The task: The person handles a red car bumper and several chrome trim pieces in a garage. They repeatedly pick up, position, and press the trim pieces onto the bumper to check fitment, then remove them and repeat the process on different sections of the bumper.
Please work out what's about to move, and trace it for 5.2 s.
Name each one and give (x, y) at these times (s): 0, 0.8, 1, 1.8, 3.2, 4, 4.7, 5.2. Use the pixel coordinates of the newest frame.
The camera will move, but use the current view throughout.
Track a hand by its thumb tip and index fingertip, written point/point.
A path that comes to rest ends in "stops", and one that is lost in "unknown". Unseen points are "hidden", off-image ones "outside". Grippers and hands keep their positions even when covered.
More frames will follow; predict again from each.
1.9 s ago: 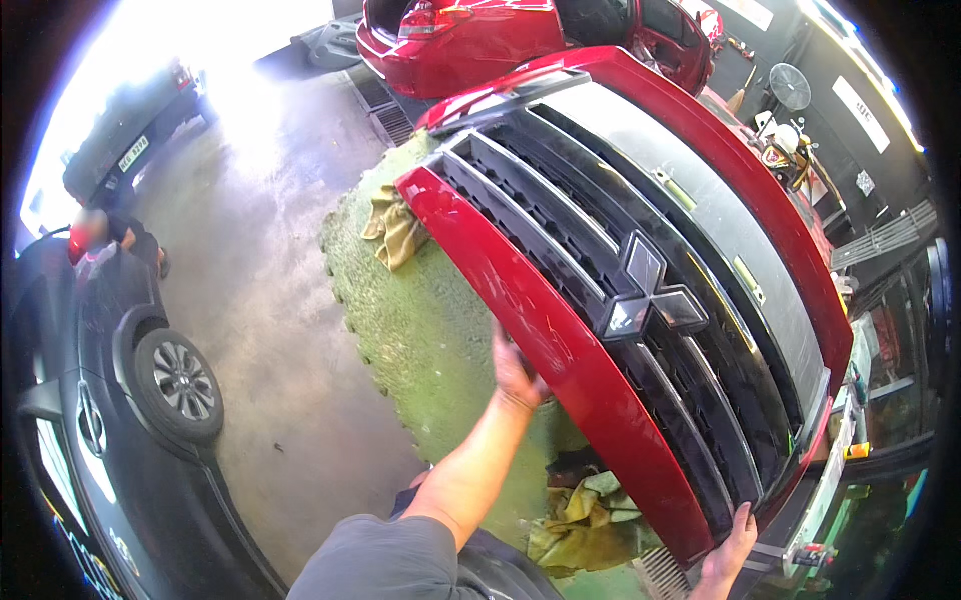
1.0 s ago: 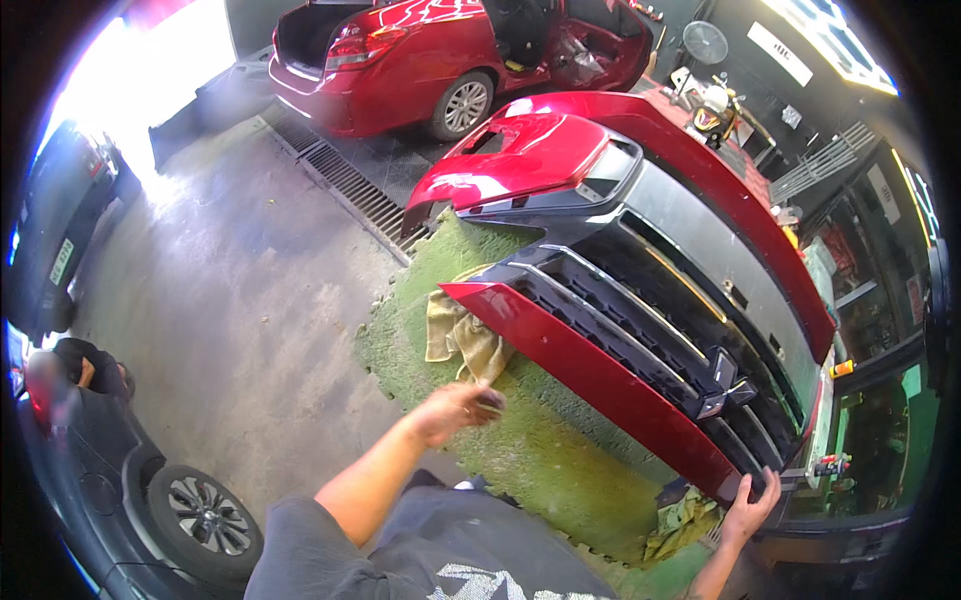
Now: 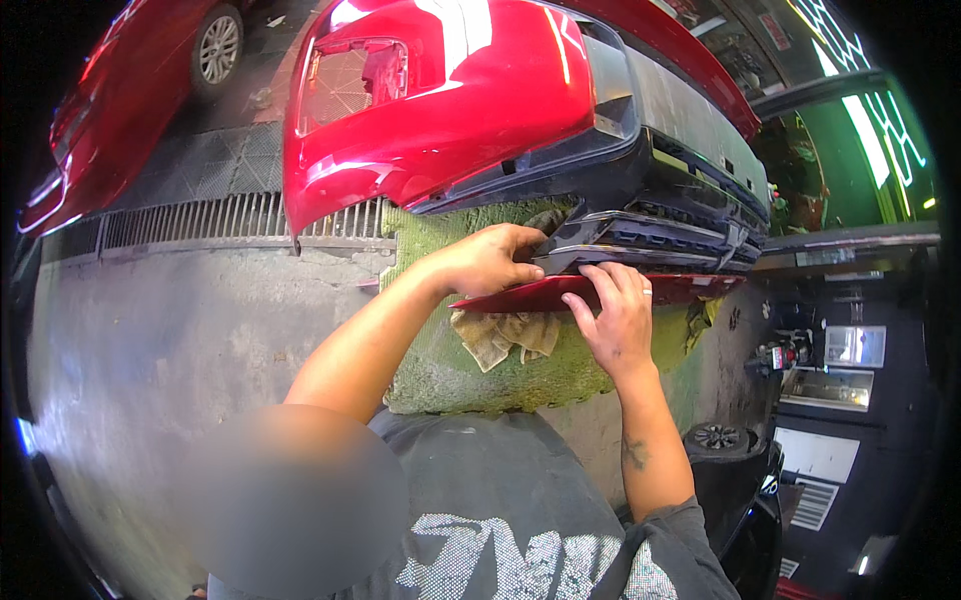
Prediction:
red car bumper with grille: (653, 187) (638, 176) (645, 176) (636, 178) (657, 175) stops
left hand: (543, 274)/(548, 254) (473, 205)/(486, 201) (473, 207)/(482, 205) (446, 209)/(465, 203) (671, 425)/(668, 428) (745, 331)/(741, 331) (754, 285)/(749, 286) (748, 212)/(744, 212)
right hand: (572, 298)/(586, 273) (574, 292)/(589, 276) (568, 294)/(582, 277) (545, 339)/(561, 321) (657, 489)/(662, 480) (662, 459)/(659, 464) (746, 319)/(746, 319) (730, 300)/(730, 304)

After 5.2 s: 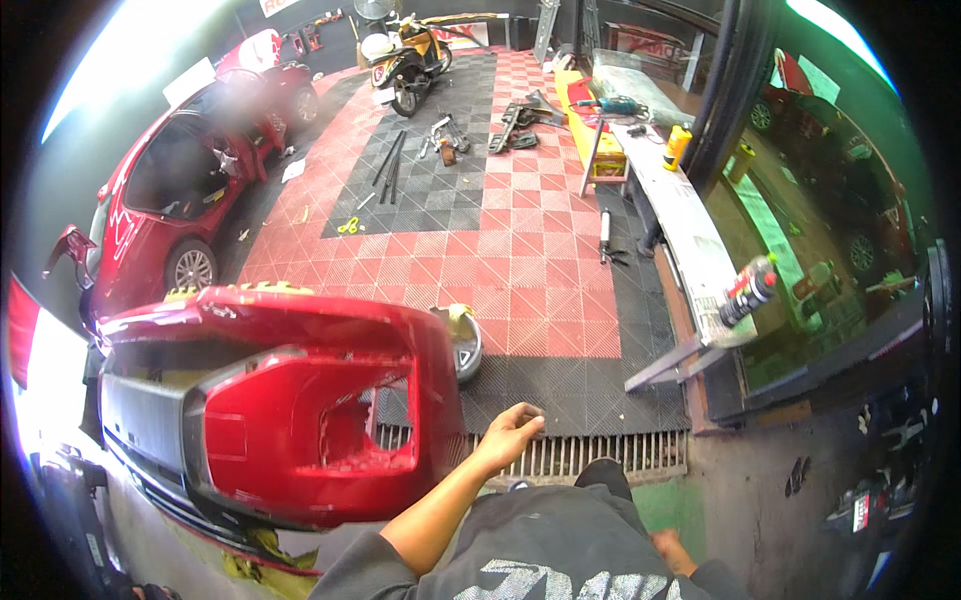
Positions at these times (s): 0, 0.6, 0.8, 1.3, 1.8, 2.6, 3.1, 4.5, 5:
large curved chrome trim: (437, 132) (437, 132) (437, 132) (437, 132) (437, 132) (437, 132) (437, 132) (417, 134) (381, 134)
large curved chrome trim: (435, 126) (435, 126) (435, 126) (435, 126) (435, 126) (435, 126) (435, 126) (412, 131) (374, 128)
left hand: (539, 418)/(541, 416) (471, 316)/(459, 325) (473, 338)/(463, 349) (412, 195)/(412, 203) (403, 166)/(402, 172) (378, 133)/(374, 138) (390, 99)/(388, 103) (420, 131)/(417, 137) (385, 142)/(374, 144)
right hand: (644, 537)/(651, 538) (617, 277)/(624, 281) (585, 190)/(587, 193) (548, 174)/(556, 179) (506, 142)/(511, 149) (458, 86)/(464, 89) (448, 80)/(452, 83) (438, 105)/(440, 107) (416, 126)/(411, 126)

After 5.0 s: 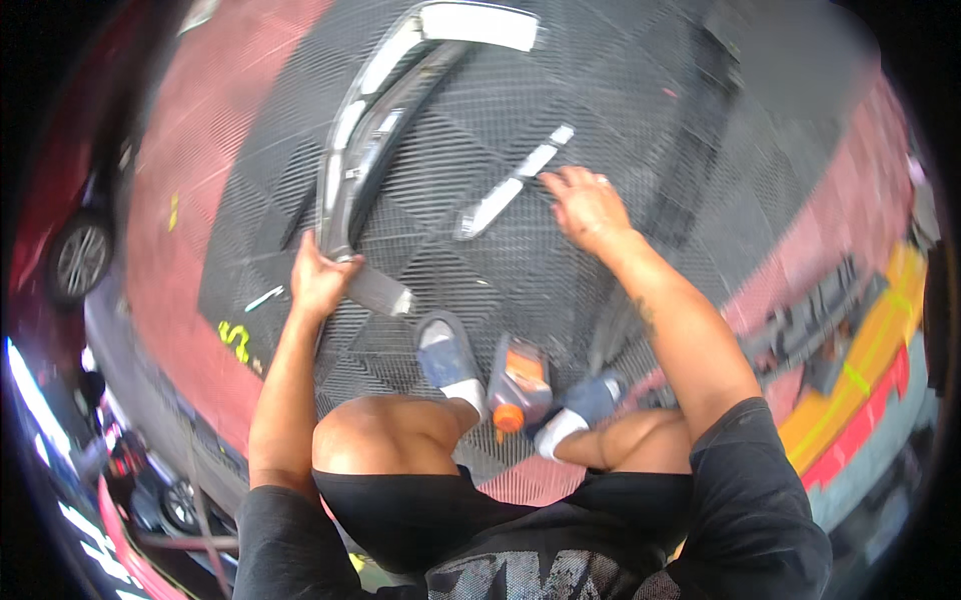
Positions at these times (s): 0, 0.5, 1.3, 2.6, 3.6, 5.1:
large curved chrome trim: (375, 150) (203, 351) outside (235, 578) (174, 504) hidden
large curved chrome trim: (353, 108) (160, 329) outside (209, 577) (153, 497) (150, 502)
pair of short chrome trim strips: (514, 183) (546, 228) (612, 557) outside (100, 436) (112, 521)
left hand: (356, 259)/(317, 233) (270, 416)/(246, 423) outside (268, 599)/(272, 597) (208, 534)/(216, 535) (184, 525)/(193, 525)
right hand: (563, 206)/(551, 180) (588, 247)/(597, 222) (670, 583)/(702, 553) outside (116, 477)/(121, 462) (123, 548)/(134, 546)

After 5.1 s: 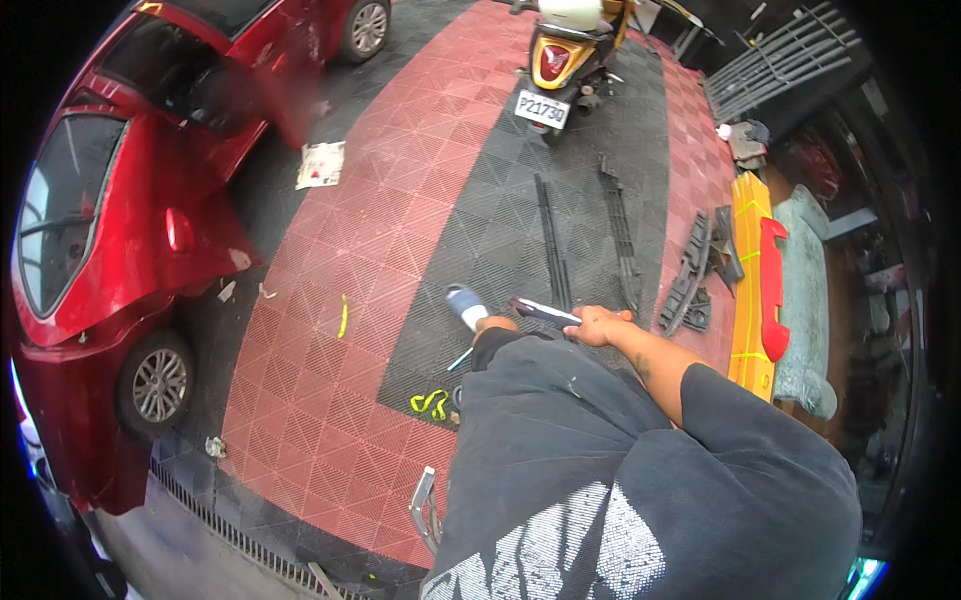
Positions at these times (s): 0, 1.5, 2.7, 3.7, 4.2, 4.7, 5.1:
large curved chrome trim: (419, 502) outside hidden hidden hidden hidden hidden
pair of short chrome trim strips: (553, 313) (194, 461) (148, 539) outside hidden hidden hidden
left hand: (450, 537)/(451, 545) outside outside unknown
right hand: (566, 331)/(576, 318) (202, 453)/(191, 444) (144, 529)/(145, 525) outside unknown

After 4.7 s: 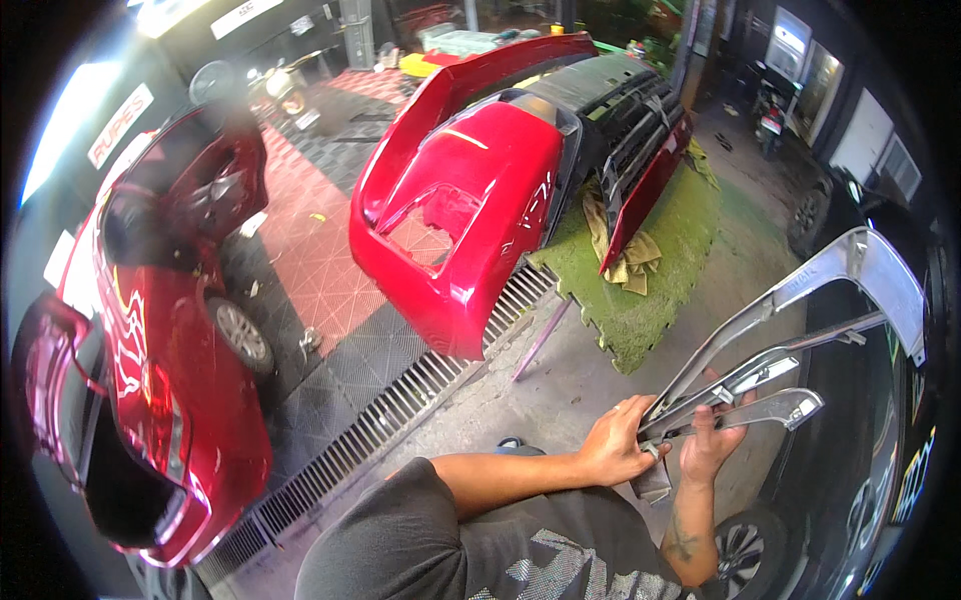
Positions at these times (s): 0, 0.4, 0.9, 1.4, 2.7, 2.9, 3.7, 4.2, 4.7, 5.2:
large curved chrome trim: (758, 372) (765, 347) (785, 366) (817, 391) (763, 195) (760, 183) (717, 130) (683, 97) (693, 87) (706, 100)
large curved chrome trim: (773, 300) (767, 302) (792, 315) (825, 353) (764, 169) (758, 158) (701, 130) (670, 63) (679, 58) (697, 82)
pair of short chrome trim strips: (751, 412) (762, 396) (789, 416) (814, 422) (785, 210) (778, 196) (761, 174) (750, 156) (752, 186) (765, 175)
left hand: (663, 446)/(653, 395) (697, 466)/(684, 407) (728, 483)/(714, 445) (764, 477)/(753, 437) (768, 264)/(751, 248) (774, 246)/(757, 231) (738, 209)/(720, 192) (718, 152)/(711, 144) (730, 131)/(719, 122) (728, 128)/(721, 124)
right hand: (699, 406)/(740, 371) (716, 406)/(730, 387) (759, 424)/(762, 408) (785, 421)/(789, 407) (773, 216)/(773, 211) (770, 203)/(768, 197) (754, 170)/(749, 168) (744, 152)/(740, 156) (747, 179)/(744, 183) (765, 171)/(759, 176)

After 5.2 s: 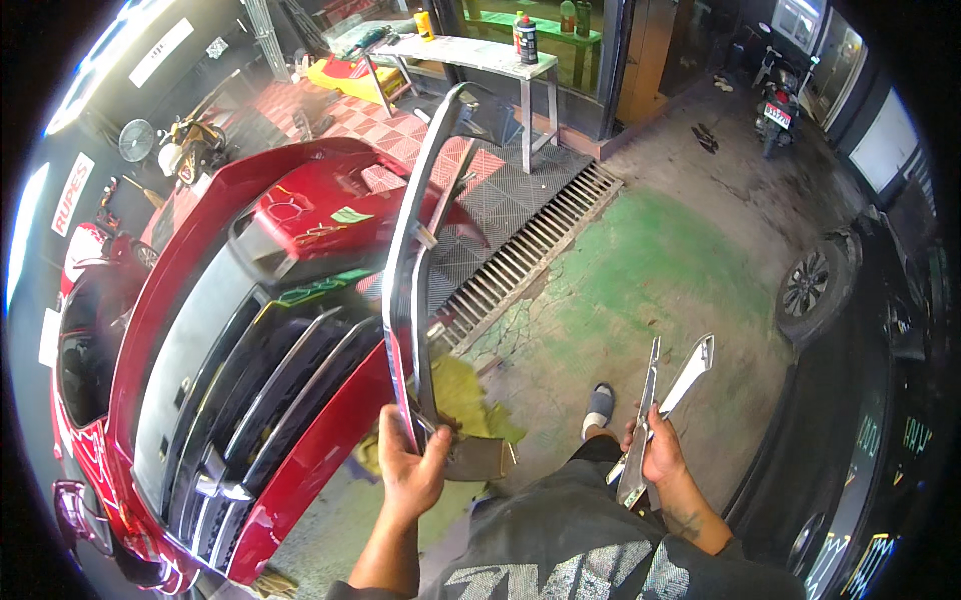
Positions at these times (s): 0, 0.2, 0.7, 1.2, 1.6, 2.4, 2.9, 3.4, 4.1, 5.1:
large curved chrome trim: (423, 292) (471, 200) (479, 101) (420, 43) (435, 24) (456, 39) (461, 43) (462, 41) (456, 40) (387, 58)
large curved chrome trim: (405, 225) (452, 152) (466, 85) (414, 33) (448, 18) (465, 37) (471, 41) (472, 41) (477, 47) (466, 64)
pair of short chrome trim strips: (653, 412) (704, 333) (635, 169) (576, 118) (509, 68) (491, 50) (492, 53) (487, 47) stops
left hand: (445, 427)/(423, 416) (496, 302)/(479, 300) (507, 149)/(497, 155) (446, 68)/(436, 73) (439, 48)/(428, 47) (446, 57)/(443, 54) (452, 59)/(451, 56) (458, 57)/(453, 55) (448, 55)/(452, 51) (403, 67)/(389, 65)
right hand: (656, 405)/(638, 407) (702, 322)/(692, 331) (631, 171)/(625, 165) (577, 117)/(575, 115) (513, 68)/(514, 64) (494, 53)/(498, 43) (493, 53)/(498, 51) (476, 52)/(487, 45) (466, 55)/(470, 57) (460, 69)/(463, 70)

